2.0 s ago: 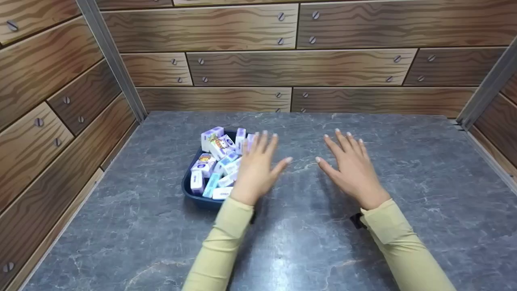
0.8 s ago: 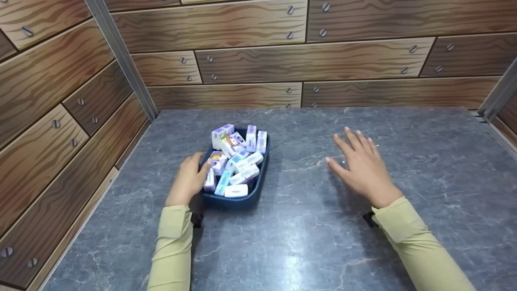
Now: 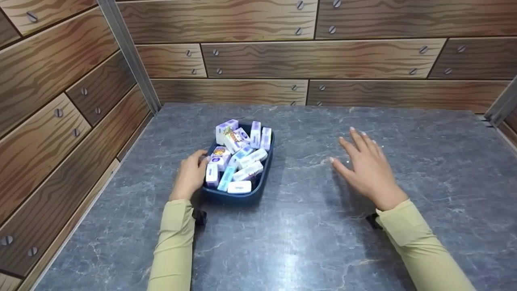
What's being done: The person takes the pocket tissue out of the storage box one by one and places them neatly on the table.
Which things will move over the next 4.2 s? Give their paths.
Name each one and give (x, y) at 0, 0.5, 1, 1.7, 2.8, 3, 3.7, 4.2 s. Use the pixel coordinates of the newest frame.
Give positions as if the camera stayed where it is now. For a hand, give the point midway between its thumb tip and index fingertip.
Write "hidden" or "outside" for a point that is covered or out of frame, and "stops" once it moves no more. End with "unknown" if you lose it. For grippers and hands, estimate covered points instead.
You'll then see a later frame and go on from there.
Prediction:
right hand: (340, 153) (334, 155) (293, 155) (250, 164) (257, 169) (262, 171) (268, 168) (265, 166)

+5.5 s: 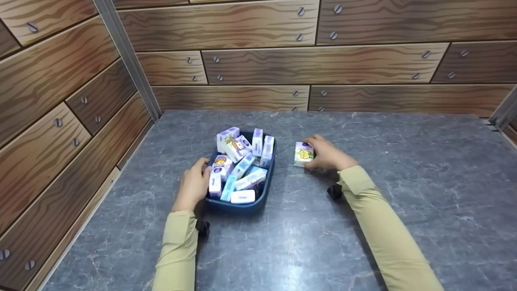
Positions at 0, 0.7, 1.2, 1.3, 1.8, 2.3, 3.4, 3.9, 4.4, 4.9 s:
right hand: (310, 156) (310, 157) (311, 158) (311, 158) (306, 148) (281, 145) (259, 146) (260, 150) (257, 152) (259, 144)

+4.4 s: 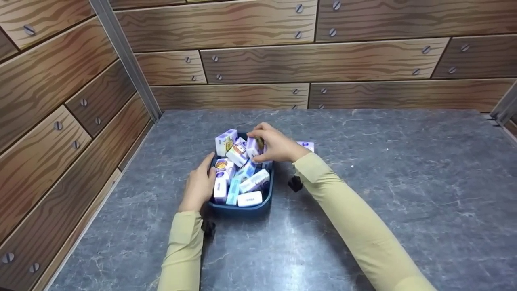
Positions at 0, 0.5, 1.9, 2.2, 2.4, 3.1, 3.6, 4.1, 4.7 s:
purple tissue pack with yellow cartoon: (254, 146) (260, 140) (328, 156) stops
right hand: (257, 151) (260, 143) (328, 158) (324, 156) (321, 156) (274, 152) (267, 162) (271, 164) (271, 164)

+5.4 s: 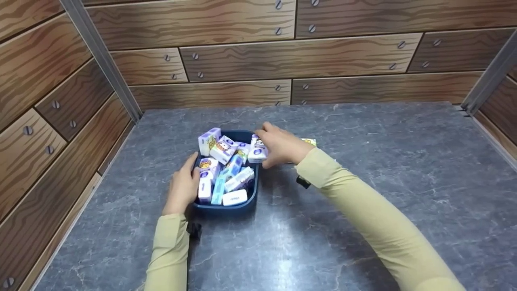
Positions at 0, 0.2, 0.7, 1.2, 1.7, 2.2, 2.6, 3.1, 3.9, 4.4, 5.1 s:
purple tissue pack with white cartoon face: (258, 150) (264, 149) (303, 141) (334, 147) (330, 151) (326, 151) stops
purple tissue pack with orange cartoon: (239, 179) (239, 179) (239, 179) (239, 179) (239, 179) (239, 179) (239, 179) (239, 179) (237, 181) (236, 182) (257, 158)
right hand: (266, 152) (272, 154) (308, 148) (341, 152) (336, 155) (331, 156) (322, 151) (282, 154) (242, 188) (243, 188) (263, 164)

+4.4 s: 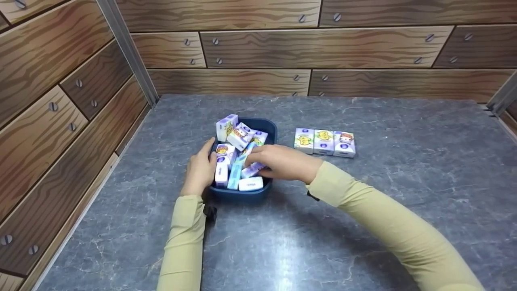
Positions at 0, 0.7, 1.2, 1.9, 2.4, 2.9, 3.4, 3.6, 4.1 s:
purple tissue pack with orange cartoon: (253, 168) (276, 145) (342, 126) (380, 145) (366, 146) stops
right hand: (259, 175) (281, 152) (346, 133) (389, 143) (375, 149) (371, 149) (363, 145) (346, 137) (272, 132)

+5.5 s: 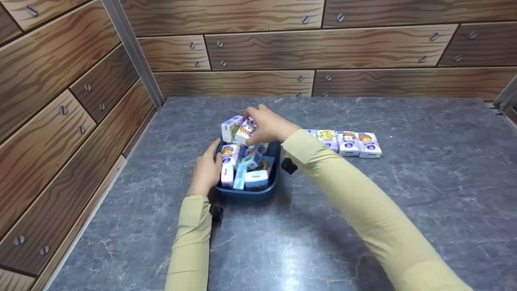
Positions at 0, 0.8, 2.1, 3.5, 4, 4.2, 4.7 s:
purple tissue pack with white cartoon face: (246, 131) (344, 121) (389, 144) stops
right hand: (254, 136) (346, 130) (388, 149) (244, 124) (236, 133) (235, 135) (237, 128)

